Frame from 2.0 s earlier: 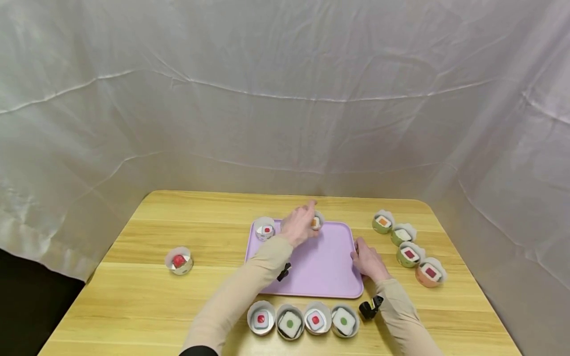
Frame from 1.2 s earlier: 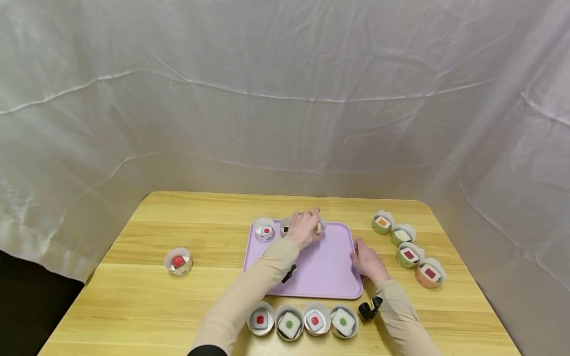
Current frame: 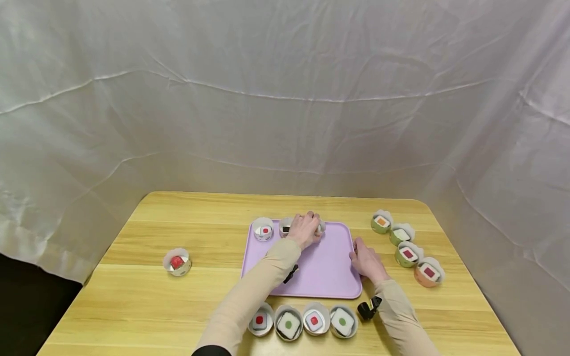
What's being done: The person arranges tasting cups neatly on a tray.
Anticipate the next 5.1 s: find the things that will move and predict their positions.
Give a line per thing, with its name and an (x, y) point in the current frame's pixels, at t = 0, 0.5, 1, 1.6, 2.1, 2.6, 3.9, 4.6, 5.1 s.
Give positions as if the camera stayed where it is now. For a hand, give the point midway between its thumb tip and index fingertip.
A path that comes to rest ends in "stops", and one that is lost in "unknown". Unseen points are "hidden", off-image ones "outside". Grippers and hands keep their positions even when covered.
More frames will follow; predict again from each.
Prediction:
left hand: (319, 230) (319, 230) (319, 229) (322, 227) (320, 228) (306, 227) (229, 243) (200, 259) (196, 264)

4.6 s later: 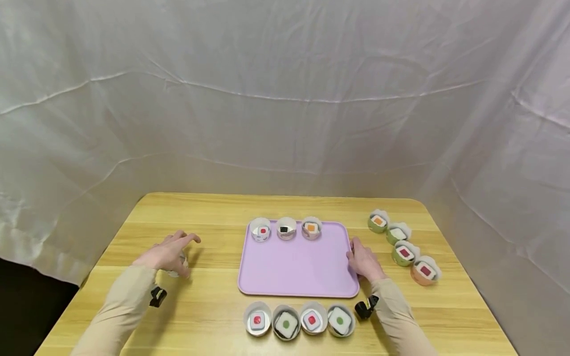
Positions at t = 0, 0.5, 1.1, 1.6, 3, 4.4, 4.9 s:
white cup with red nigiri sushi: (177, 266) (177, 266) (178, 263) (179, 263) (188, 259) (228, 246) (253, 242)
left hand: (197, 260) (193, 265) (186, 266) (183, 269) (195, 262) (237, 249) (261, 245)

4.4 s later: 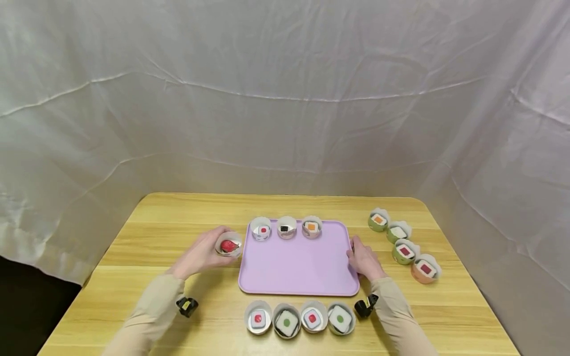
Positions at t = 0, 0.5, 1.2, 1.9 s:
white cup with red nigiri sushi: (229, 245) (253, 241) (285, 235) hidden
left hand: (237, 249) (262, 244) (293, 236) unknown

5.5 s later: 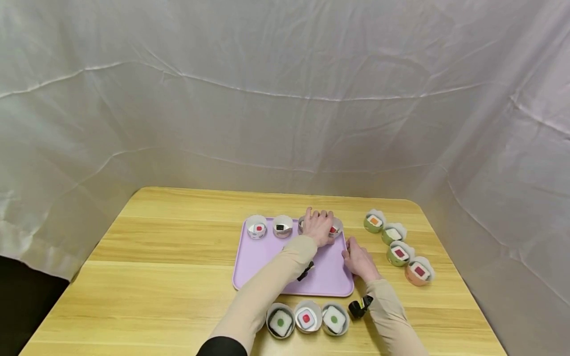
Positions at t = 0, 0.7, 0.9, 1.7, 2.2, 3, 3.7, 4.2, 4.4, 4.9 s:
left hand: (334, 227) (335, 228) (331, 226) (274, 221) (240, 240) (241, 251) stops

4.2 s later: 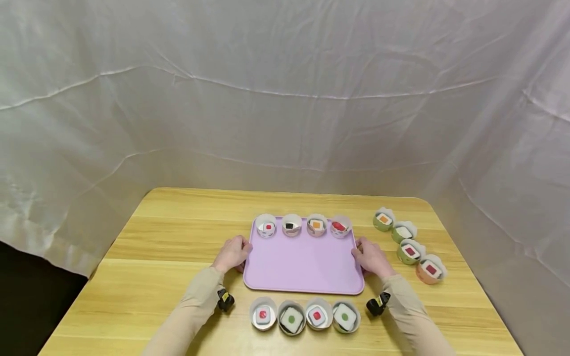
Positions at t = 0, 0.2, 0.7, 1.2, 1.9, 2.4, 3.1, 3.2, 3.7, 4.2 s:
right hand: (355, 250) (355, 251) (357, 252) (370, 228) (379, 207) (376, 211) (379, 219) (378, 220) (377, 222) (375, 224)

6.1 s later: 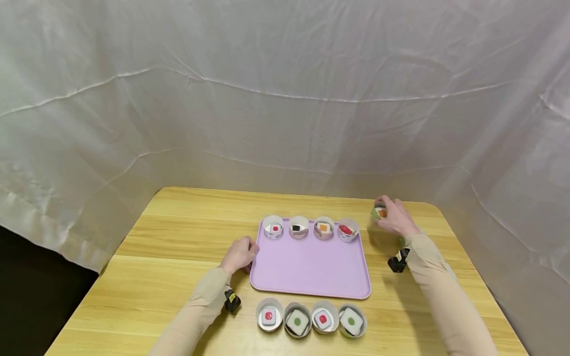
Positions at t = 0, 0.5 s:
green cup with orange-topped sushi: (380, 212) (366, 211)
right hand: (376, 212) (362, 210)

